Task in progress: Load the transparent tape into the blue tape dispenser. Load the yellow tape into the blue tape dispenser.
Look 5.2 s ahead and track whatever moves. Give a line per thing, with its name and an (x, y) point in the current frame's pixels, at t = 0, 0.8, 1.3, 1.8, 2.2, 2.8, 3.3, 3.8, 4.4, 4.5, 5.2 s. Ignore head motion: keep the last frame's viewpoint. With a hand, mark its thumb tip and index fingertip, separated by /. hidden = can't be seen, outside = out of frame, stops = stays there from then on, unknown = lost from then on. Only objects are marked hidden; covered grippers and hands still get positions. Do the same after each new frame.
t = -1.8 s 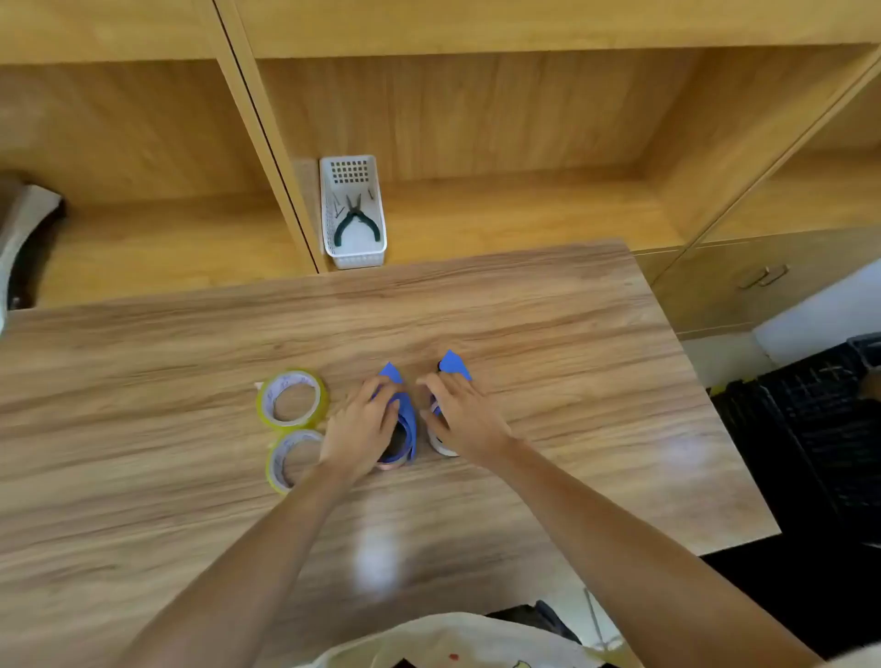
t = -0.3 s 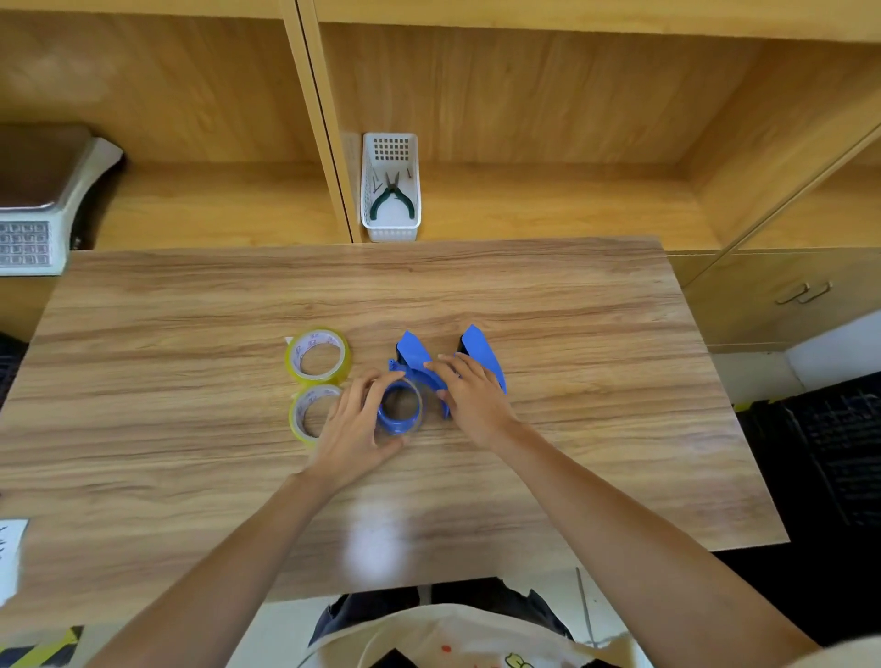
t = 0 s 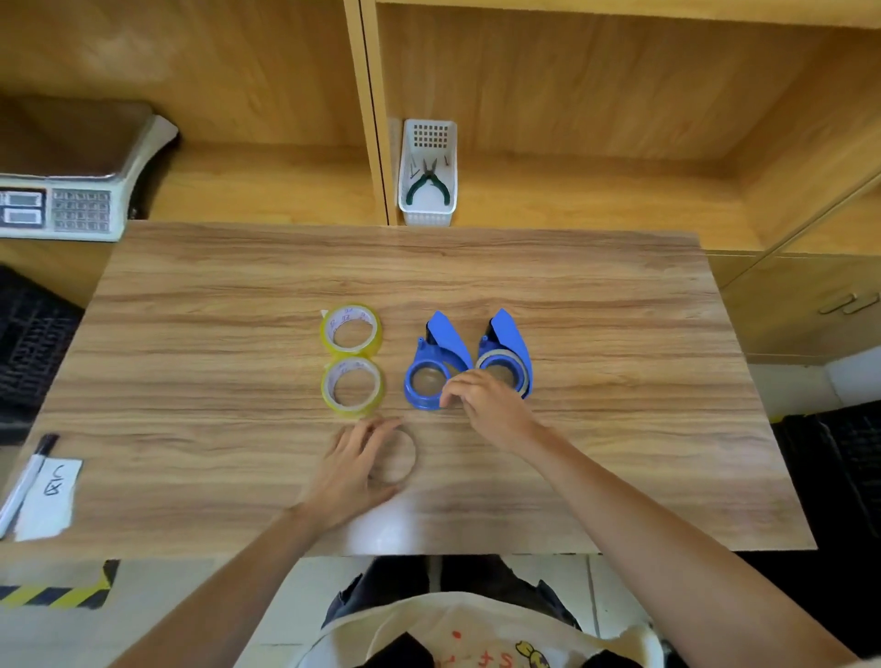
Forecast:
yellow tape roll: (352, 386) (352, 386) (352, 386) (352, 386) (352, 386) (352, 386) (352, 384) (370, 382) (428, 378) stops
transparent tape roll: (502, 372) (501, 376) (510, 373) (515, 369) (519, 360) (376, 459) stops
left hand: (400, 487)/(396, 422) (485, 412)/(481, 347) (517, 394)/(510, 331) (516, 397)/(519, 325) (521, 389)/(515, 315) (384, 493)/(374, 420) (352, 410)/(355, 382) (353, 429)/(366, 406) (428, 402)/(435, 385) (432, 403)/(439, 379) (434, 408)/(433, 391)
right hand: (474, 400)/(446, 406) (526, 380)/(530, 330) (529, 387)/(531, 344) (547, 373)/(541, 337) (548, 343)/(532, 331) (413, 443)/(393, 422) (418, 417)/(394, 388) (460, 375)/(446, 349) (468, 376)/(465, 346) (470, 377)/(468, 346) (475, 384)/(468, 351)

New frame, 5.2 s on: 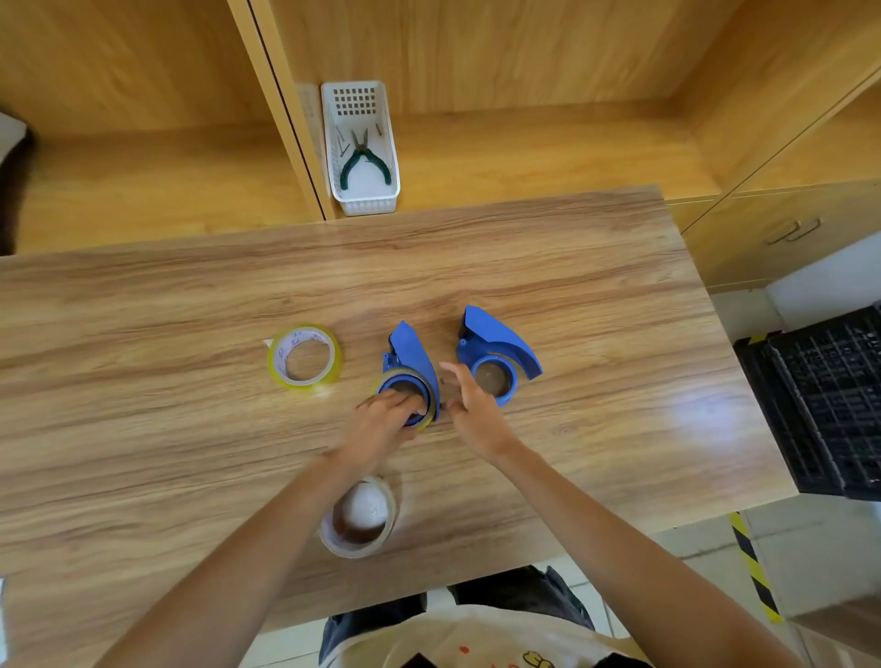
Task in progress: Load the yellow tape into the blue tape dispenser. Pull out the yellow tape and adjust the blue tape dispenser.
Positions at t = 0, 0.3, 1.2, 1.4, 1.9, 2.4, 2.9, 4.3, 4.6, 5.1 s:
blue tape dispenser: (410, 369) (412, 377) (412, 377) (412, 377) (412, 377) (412, 377) (412, 377) (494, 307) (531, 324) (546, 333)
blue tape dispenser: (494, 354) (484, 357) (514, 373) (529, 374) (545, 369) (570, 378) (579, 398) stops
yellow tape roll: (406, 399) (403, 402) (403, 402) (403, 402) (403, 402) (403, 402) (403, 402) (478, 347) (514, 372) (532, 385)
yellow tape roll: (306, 357) (305, 353) (405, 322) (512, 379) (521, 395) (526, 402) (535, 402) (645, 429) stops
left hand: (416, 436)/(411, 416) (338, 389)/(325, 352) (417, 359)/(404, 332) (497, 433)/(517, 391) (498, 453)/(527, 411) (459, 458)/(489, 430) (466, 451)/(499, 420) (471, 391)/(462, 352) (521, 394)/(527, 364) (546, 379)/(551, 378)
right hand: (458, 402)/(443, 365) (515, 363)/(492, 332) (552, 383)/(540, 348) (553, 396)/(540, 362) (548, 394)/(540, 373) (553, 391)/(539, 391) (569, 410)/(544, 370) (492, 346)/(498, 317) (520, 367)/(521, 338) (550, 360)/(532, 344)

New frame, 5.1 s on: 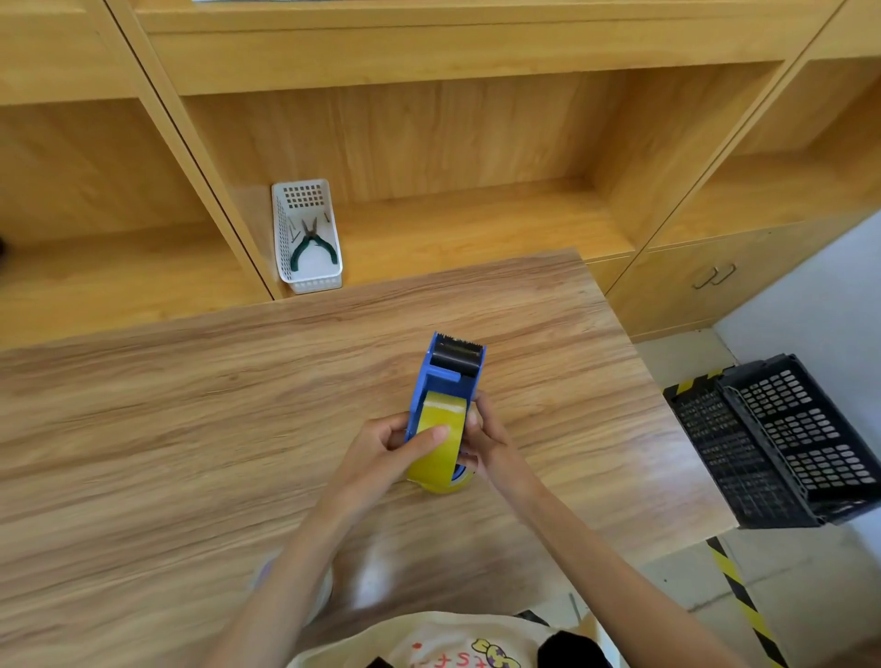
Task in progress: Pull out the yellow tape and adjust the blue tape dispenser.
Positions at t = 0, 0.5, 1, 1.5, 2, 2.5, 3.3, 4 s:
blue tape dispenser: (446, 388) (437, 376) (416, 373) (396, 395) (404, 383) (406, 384) (400, 396) (416, 403)
yellow tape roll: (436, 438) (434, 428) (413, 430) (407, 444) (416, 437) (416, 437) (413, 453) (421, 456)
left hand: (444, 430)/(451, 429) (443, 429)/(447, 401) (416, 415)/(427, 401) (409, 407)/(421, 412) (424, 424)/(429, 414) (427, 415)/(434, 407) (428, 417)/(437, 417) (440, 479)/(435, 436)
right hand: (463, 413)/(446, 399) (464, 391)/(443, 371) (467, 366)/(466, 325) (422, 377)/(422, 333) (441, 369)/(426, 369) (424, 391)/(434, 389) (424, 380)/(431, 388) (429, 341)/(432, 346)

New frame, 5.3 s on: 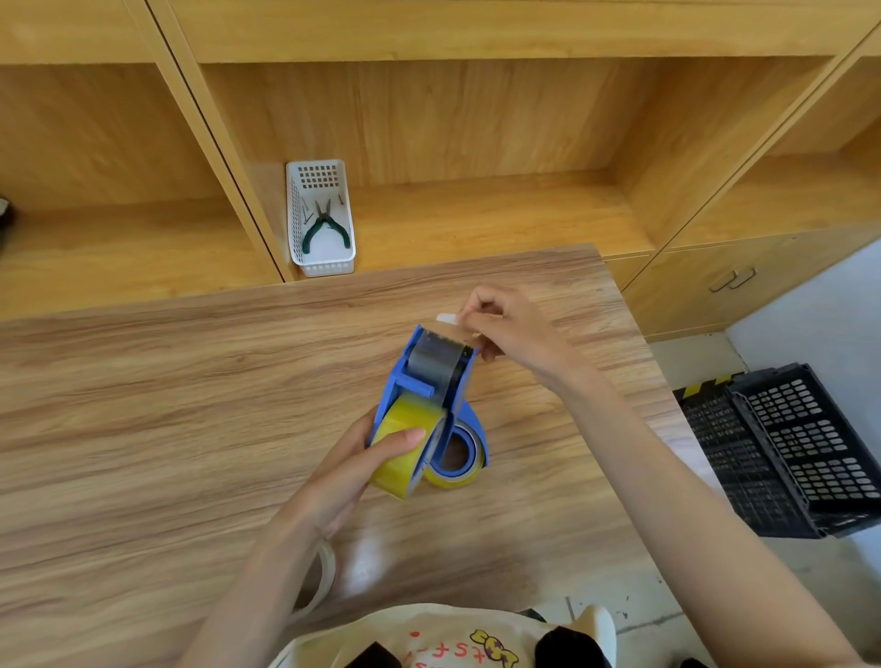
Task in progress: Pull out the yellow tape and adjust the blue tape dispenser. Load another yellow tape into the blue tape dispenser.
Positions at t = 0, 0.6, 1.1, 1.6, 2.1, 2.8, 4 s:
blue tape dispenser: (424, 391) (406, 387) (366, 368) (342, 383) (343, 412) (342, 416) (344, 420)
blue tape dispenser: (465, 431) (465, 431) (465, 431) (465, 431) (465, 431) (465, 431) (451, 376)
yellow tape roll: (409, 445) (396, 442) (362, 409) (340, 415) (338, 441) (338, 445) (330, 466)
yellow tape roll: (454, 456) (454, 456) (454, 456) (454, 456) (454, 456) (454, 456) (424, 399)
left hand: (431, 438)/(425, 409) (403, 405)/(416, 405) (342, 370)/(378, 390) (329, 425)/(314, 407) (324, 442)/(311, 419) (325, 437)/(306, 422) (437, 432)/(432, 396)
right hand: (461, 315)/(469, 327) (423, 359)/(413, 352) (381, 362)/(378, 345) (344, 376)/(361, 354) (340, 409)/(358, 393) (358, 406)/(357, 402) (437, 402)/(453, 351)

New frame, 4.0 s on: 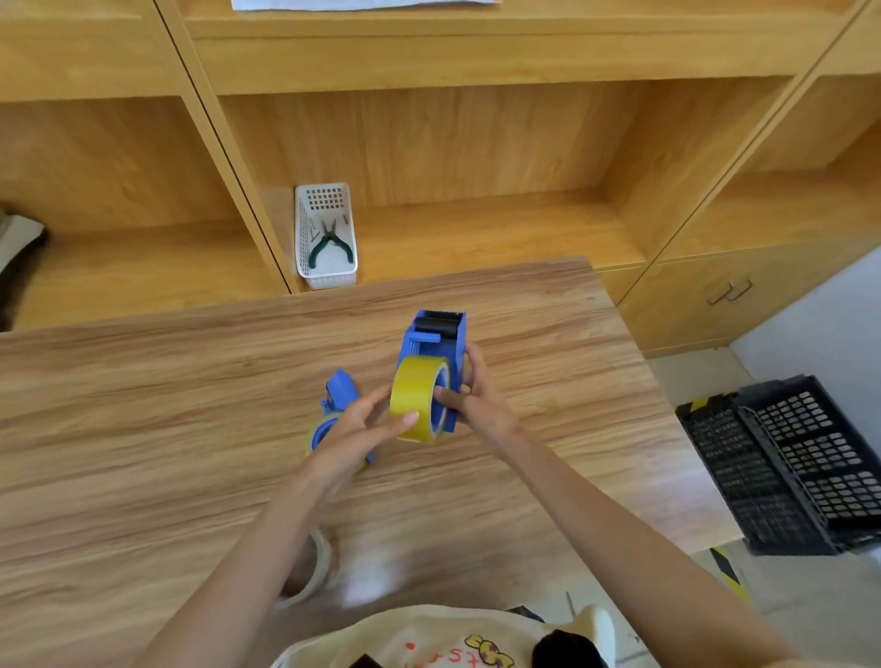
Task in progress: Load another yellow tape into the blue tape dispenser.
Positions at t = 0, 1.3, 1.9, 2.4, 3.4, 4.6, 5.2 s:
blue tape dispenser: (434, 358) (422, 360) (414, 372) (413, 364) (407, 362) (409, 378) (409, 377)
yellow tape roll: (420, 398) (416, 407) (411, 420) (408, 413) (410, 411) (408, 429) (404, 426)
left hand: (422, 414)/(421, 385) (420, 385)/(433, 412) (415, 375)/(427, 403) (408, 387)/(426, 397) (413, 396)/(426, 395) (409, 439)/(416, 400) (407, 408)/(422, 396)
right hand: (428, 394)/(443, 347) (439, 339)/(433, 343) (427, 349)/(421, 349) (441, 335)/(420, 343) (421, 352)/(433, 354) (426, 329)/(430, 336) (438, 302)/(438, 313)

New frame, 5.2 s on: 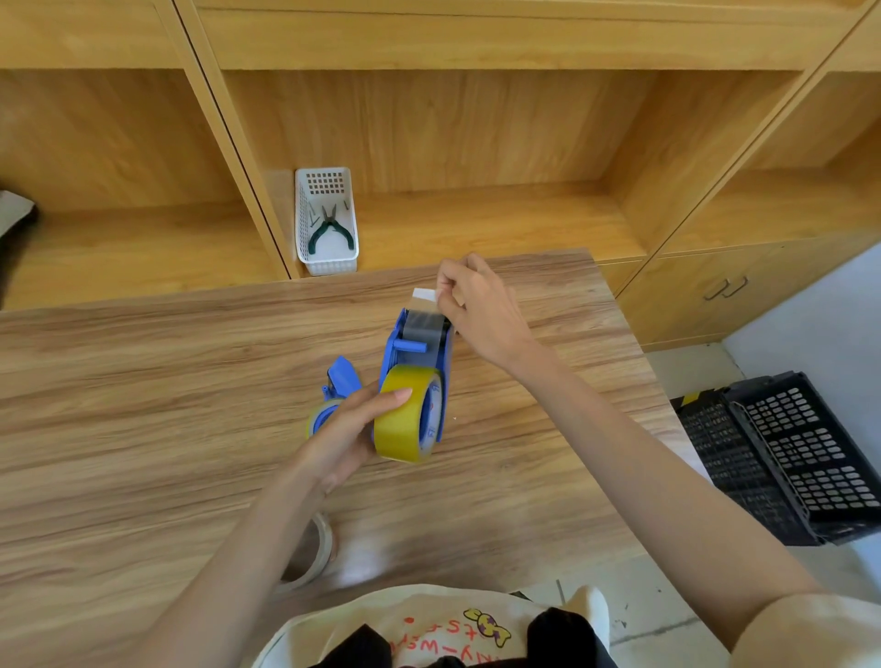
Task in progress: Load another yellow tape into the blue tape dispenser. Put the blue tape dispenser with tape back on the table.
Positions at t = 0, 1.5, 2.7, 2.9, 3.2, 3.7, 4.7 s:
blue tape dispenser: (416, 364) (416, 361) (424, 363) (417, 373) (416, 384) (411, 388) (416, 391)
yellow tape roll: (407, 413) (400, 409) (424, 394) (422, 403) (419, 410) (413, 415) (414, 417)
left hand: (414, 394)/(428, 383) (410, 415)/(415, 385) (396, 381)/(386, 388) (392, 398)/(387, 383) (402, 427)/(392, 391) (408, 435)/(391, 390) (387, 416)/(396, 411)
right hand: (446, 289)/(445, 300) (442, 329)/(435, 337) (430, 366)/(429, 329) (423, 375)/(416, 337) (427, 383)/(424, 348) (425, 390)/(425, 357) (444, 382)/(443, 374)

